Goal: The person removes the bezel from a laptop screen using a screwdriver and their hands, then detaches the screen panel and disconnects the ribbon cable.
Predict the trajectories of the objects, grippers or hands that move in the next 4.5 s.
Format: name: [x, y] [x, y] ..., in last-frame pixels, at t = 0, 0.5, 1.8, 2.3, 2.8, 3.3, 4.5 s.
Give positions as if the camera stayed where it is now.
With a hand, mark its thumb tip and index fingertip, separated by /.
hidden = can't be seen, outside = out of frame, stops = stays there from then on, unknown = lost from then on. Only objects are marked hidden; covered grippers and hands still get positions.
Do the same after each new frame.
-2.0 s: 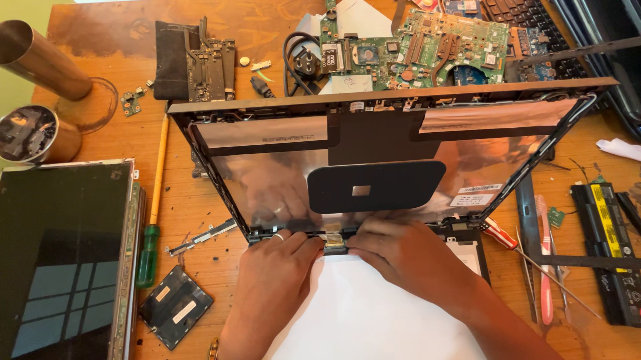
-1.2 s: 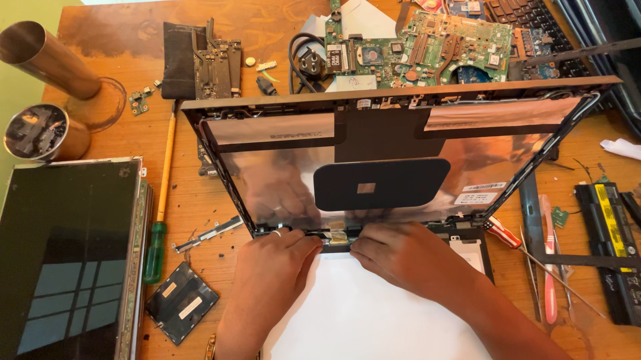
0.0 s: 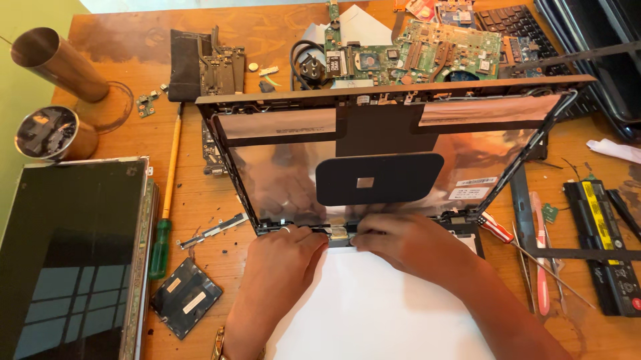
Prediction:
right hand: [368, 251]/[361, 243] [374, 254]/[372, 252] [369, 254]/[372, 252] [363, 249]/[361, 242] [365, 245]/[366, 244] [370, 247]/[370, 245] [369, 251]/[356, 246]

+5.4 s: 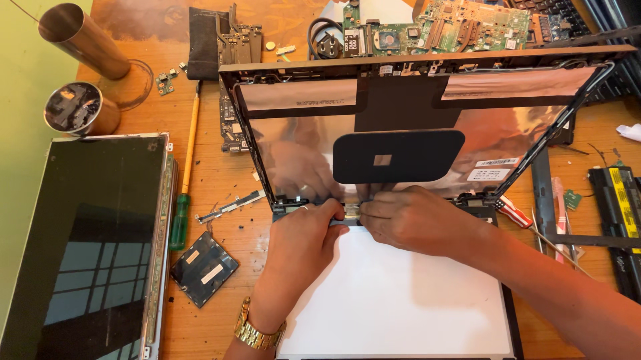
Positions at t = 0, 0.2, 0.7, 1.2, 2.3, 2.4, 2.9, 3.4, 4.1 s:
left hand: [348, 224]/[338, 218] [348, 225]/[338, 217] [348, 226]/[336, 221] [348, 226]/[335, 224] [348, 226]/[337, 224] [348, 226]/[335, 226] [353, 227]/[345, 208] [360, 224]/[355, 224] [353, 225]/[354, 221]
right hand: [374, 230]/[372, 221] [375, 232]/[370, 219] [386, 227]/[370, 223] [383, 228]/[373, 214] [371, 221]/[366, 212] [372, 218]/[367, 212] [366, 217]/[369, 211] [369, 218]/[371, 208] [373, 221]/[364, 202]

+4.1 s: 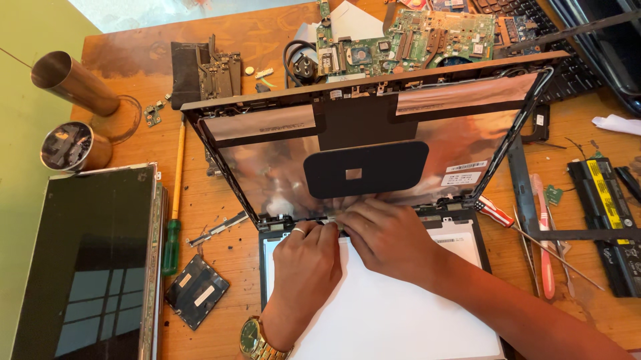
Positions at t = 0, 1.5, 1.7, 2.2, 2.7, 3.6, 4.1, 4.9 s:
left hand: [332, 237]/[333, 233] [333, 233]/[328, 234] [337, 235]/[330, 237] [331, 241]/[329, 238] [328, 242]/[329, 239] [329, 232]/[330, 225] [331, 224]/[329, 220] [326, 222]/[323, 217]
right hand: [352, 232]/[341, 213] [346, 227]/[350, 223] [346, 230]/[350, 224] [347, 231]/[351, 225] [347, 232]/[352, 227] [352, 233]/[356, 226] [353, 231]/[349, 214] [350, 230]/[347, 216]

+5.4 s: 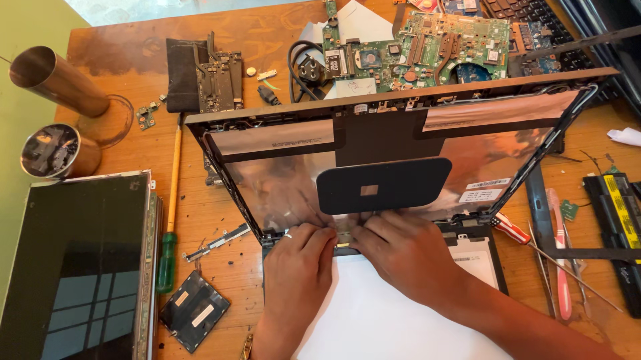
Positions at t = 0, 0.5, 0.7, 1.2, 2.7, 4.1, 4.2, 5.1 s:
left hand: [333, 238]/[332, 233] [335, 244]/[332, 234] [337, 249]/[331, 234] [334, 245]/[331, 236] [335, 240]/[333, 236] [332, 241]/[332, 232] [331, 240]/[331, 230] [327, 253]/[331, 235]
right hand: [357, 246]/[359, 234] [362, 247]/[358, 233] [361, 246]/[359, 234] [360, 247]/[360, 234] [359, 242]/[360, 233] [360, 250]/[358, 244] [360, 247]/[355, 240] [432, 251]/[428, 233]

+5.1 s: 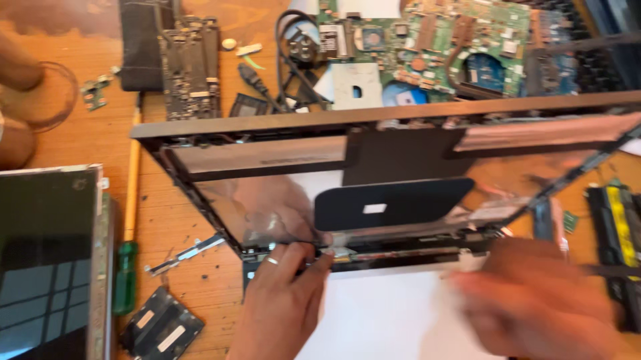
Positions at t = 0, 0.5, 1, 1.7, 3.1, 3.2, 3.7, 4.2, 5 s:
pink toothbrush: [559, 230] [559, 230] [559, 230] [561, 273] [418, 277] [411, 276] [411, 276] [401, 271] [392, 273]
display ribbon cable with connector: [339, 249] [350, 257] [348, 264] [351, 267] [340, 260] stops
left hand: [322, 278]/[328, 256] [332, 277]/[333, 261] [330, 277]/[332, 266] [330, 283]/[339, 269] [309, 291]/[327, 263] [308, 288]/[327, 261] [311, 287]/[331, 263] [308, 284]/[328, 260] [307, 283]/[329, 258]
right hand: [453, 297]/[456, 283] [627, 283]/[632, 287] [615, 224]/[608, 221] [552, 245]/[546, 234] [442, 292]/[415, 272] [429, 291]/[404, 277] [427, 289]/[404, 274] [424, 288]/[402, 273] [415, 288]/[394, 277]

